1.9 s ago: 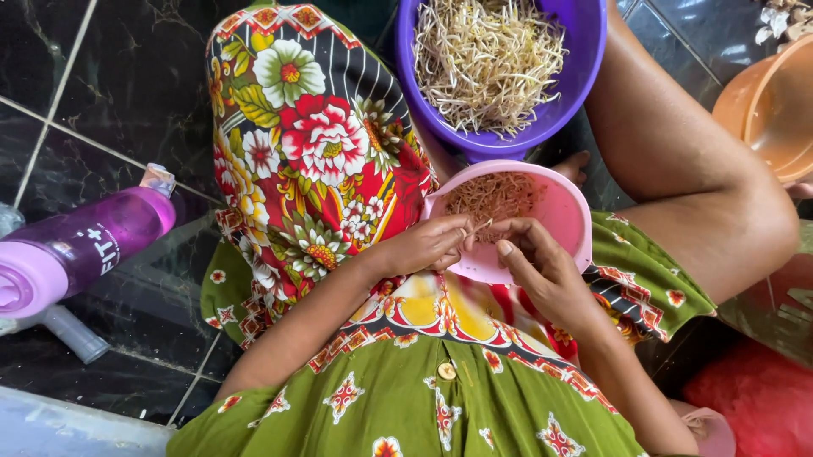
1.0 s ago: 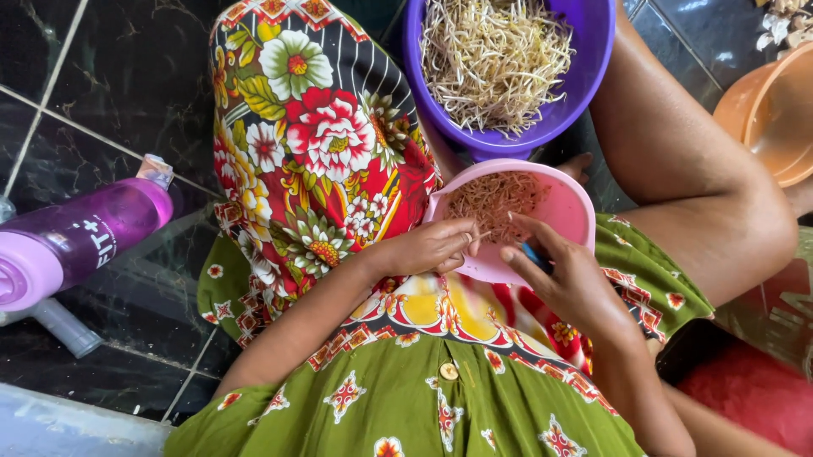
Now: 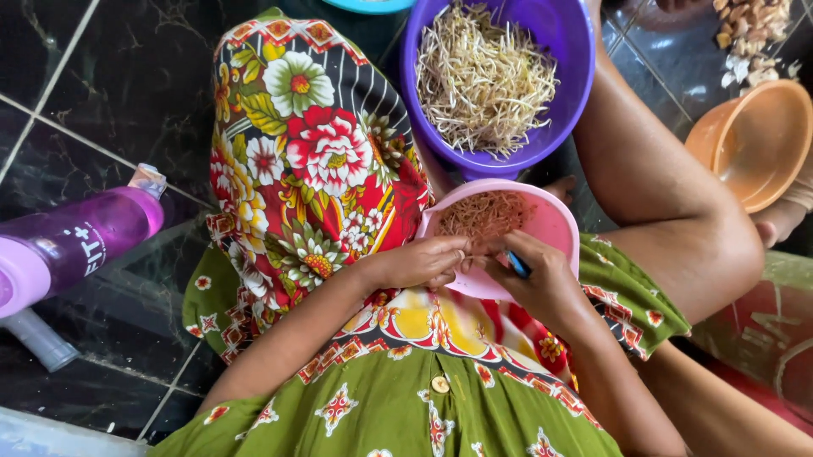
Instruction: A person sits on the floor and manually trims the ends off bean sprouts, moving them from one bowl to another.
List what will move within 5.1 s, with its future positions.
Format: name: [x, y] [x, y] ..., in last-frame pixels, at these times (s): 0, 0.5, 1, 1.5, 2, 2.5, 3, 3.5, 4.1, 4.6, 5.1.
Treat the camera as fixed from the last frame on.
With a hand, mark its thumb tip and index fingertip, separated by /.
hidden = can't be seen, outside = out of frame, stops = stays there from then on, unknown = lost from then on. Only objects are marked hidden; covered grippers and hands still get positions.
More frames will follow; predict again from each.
small blue-handled knife: [517, 264] [534, 20] [574, 118] [601, 129] [553, 114] [562, 99] [543, 108] [524, 112] [625, 151] [603, 122] [534, 268]
bean sprout: hidden hidden hidden hidden hidden hidden hidden hidden [554, 141] [517, 204] [490, 248]
left hand: [456, 251]/[476, 264] [458, 264]/[459, 273] [460, 267]/[464, 282] [458, 267]/[463, 283] [454, 260]/[465, 274] [452, 255]/[463, 270] [450, 259]/[462, 271] [448, 263]/[459, 273] [462, 259]/[470, 266] [460, 257]/[469, 263] [474, 252]/[485, 256]
right hand: [482, 265]/[481, 253] [499, 31]/outside outside [560, 143]/[564, 103] [533, 116]/[537, 100] [473, 98]/[473, 83] [459, 93]/[457, 79] [438, 109]/[443, 93] [566, 144]/[559, 127] [583, 125]/[582, 113] [521, 270]/[521, 250]

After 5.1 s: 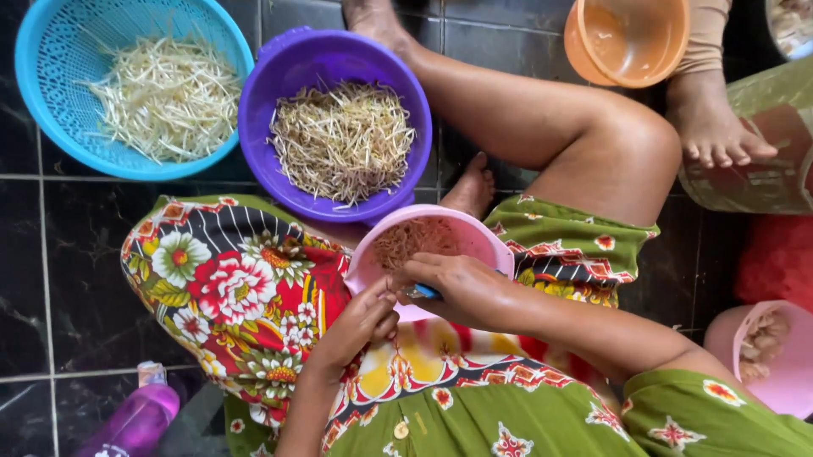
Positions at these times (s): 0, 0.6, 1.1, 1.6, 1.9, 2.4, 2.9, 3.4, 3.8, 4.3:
small blue-handled knife: [426, 292] [448, 313] [462, 291] [466, 271] [496, 240] [488, 242] [460, 254] [436, 264] [391, 289] [212, 138]
bean sprout: [393, 291] [398, 295] [408, 279] [403, 274] [406, 281] [405, 287] [399, 288] [392, 297] [365, 307] hidden
left hand: [393, 296]/[409, 292] [400, 280]/[412, 284] [393, 276]/[410, 283] [387, 278]/[405, 286] [389, 278]/[407, 288] [392, 281]/[410, 289] [384, 286]/[402, 295] [378, 293]/[398, 302] [376, 298]/[399, 286] [376, 296]/[392, 304]
right hand: [416, 301]/[403, 285] [434, 306]/[408, 305] [449, 264]/[418, 257] [426, 281]/[402, 255] [419, 281]/[400, 263] [414, 288]/[400, 273] [432, 262]/[405, 228] [420, 284]/[414, 266] [368, 309]/[362, 302] [211, 154]/[185, 150]

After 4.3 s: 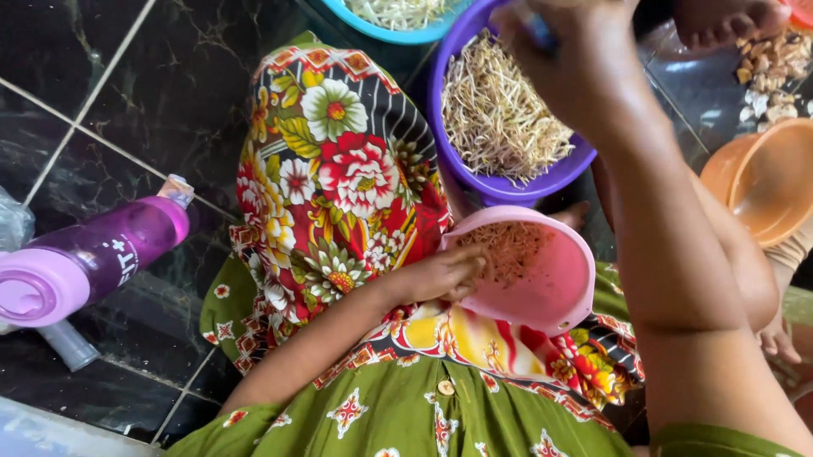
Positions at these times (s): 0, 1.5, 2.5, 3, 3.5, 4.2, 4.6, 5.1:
small blue-handled knife: [540, 33] [582, 94] [570, 105] [554, 109] [606, 129] [644, 190] [554, 256] [648, 208]
bean sprout: hidden hidden hidden hidden hidden [567, 187] [498, 267] [499, 265]
right hand: [516, 44]/[504, 22] [489, 90]/[491, 82] [552, 100]/[559, 86] [541, 108]/[534, 92] [520, 124]/[518, 116] [599, 194]/[586, 182] [524, 270]/[515, 259] [602, 196]/[586, 176]

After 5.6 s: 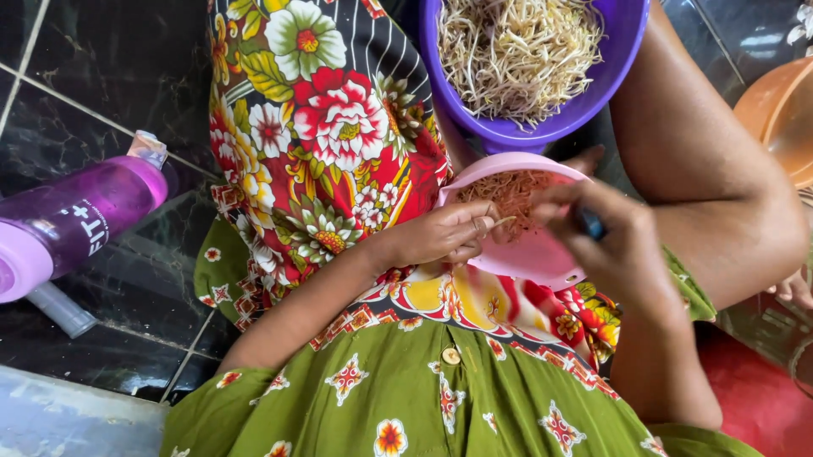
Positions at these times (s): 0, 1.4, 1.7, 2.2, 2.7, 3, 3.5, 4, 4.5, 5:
small blue-handled knife: [591, 225] [575, 230] [596, 224] [567, 254] [631, 275] [631, 275] [559, 254] [568, 290] [576, 321] [553, 238]
bean sprout: [500, 222] [526, 224] [519, 217] [520, 221] [518, 225] [516, 223] [517, 223] [508, 211] [504, 206] [496, 224]
left hand: [488, 225]/[497, 238] [513, 229]/[512, 233] [504, 217]/[507, 229] [503, 217]/[506, 235] [507, 229]/[499, 240] [502, 228]/[495, 237] [505, 228]/[499, 237] [491, 211]/[496, 231] [485, 204]/[494, 225] [487, 216]/[494, 234]
right hand: [540, 216]/[539, 203] [542, 247]/[549, 230] [562, 219]/[548, 205] [545, 249]/[546, 206] [532, 243]/[535, 217] [533, 242]/[534, 219] [529, 242]/[529, 217] [558, 246]/[541, 209] [537, 235]/[520, 233] [502, 234]/[503, 216]

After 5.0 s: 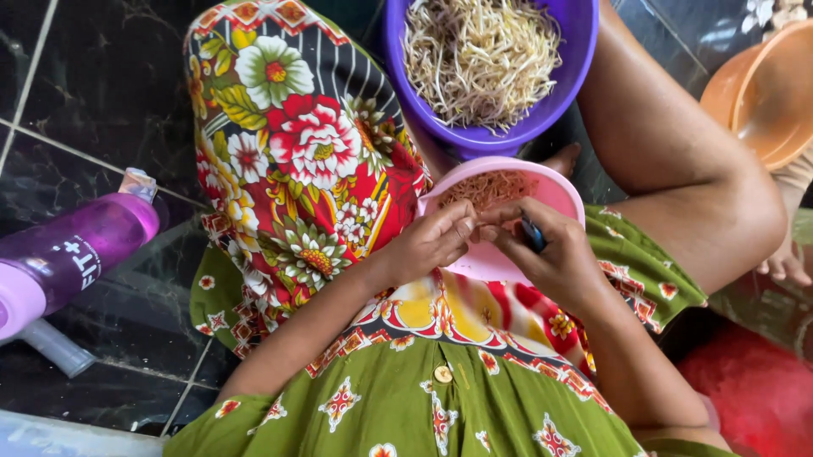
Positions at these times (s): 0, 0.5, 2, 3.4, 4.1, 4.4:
small blue-handled knife: [533, 235] [550, 45] [584, 53] [511, 282] [533, 259] [530, 225]
bean sprout: hidden hidden hidden [474, 220] [477, 241] [464, 231]
right hand: [484, 235]/[484, 218] [483, 48]/[481, 18] [480, 52]/[477, 42] [478, 261]/[472, 255] [492, 246]/[490, 240] [487, 212]/[482, 199]

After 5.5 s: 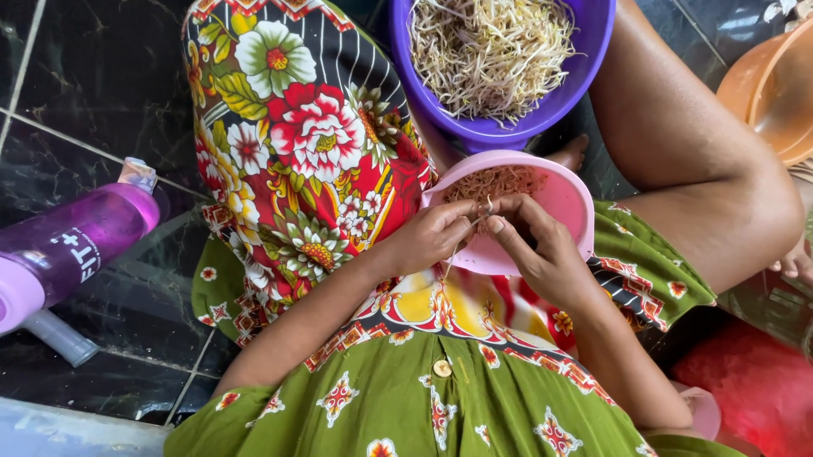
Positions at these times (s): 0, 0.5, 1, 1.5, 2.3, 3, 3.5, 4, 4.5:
small blue-handled knife: hidden hidden hidden [548, 243] outside outside [574, 244] [515, 285] [546, 261]
bean sprout: hidden hidden hidden hidden hidden hidden [519, 201] [502, 223] [497, 225]
left hand: [469, 222]/[475, 240] [468, 226]/[480, 242] [468, 233]/[485, 248] [466, 233]/[470, 251] [472, 232]/[469, 248] [467, 237]/[475, 247] [469, 221]/[483, 237] [475, 225]/[489, 233] [479, 235]/[481, 251]
right hand: [490, 223]/[482, 214] [503, 231]/[489, 211] [501, 229]/[490, 224] [510, 247]/[508, 211] outside [434, 10]/[445, 1] [516, 236]/[510, 222] [487, 260]/[476, 255] [563, 233]/[513, 209]

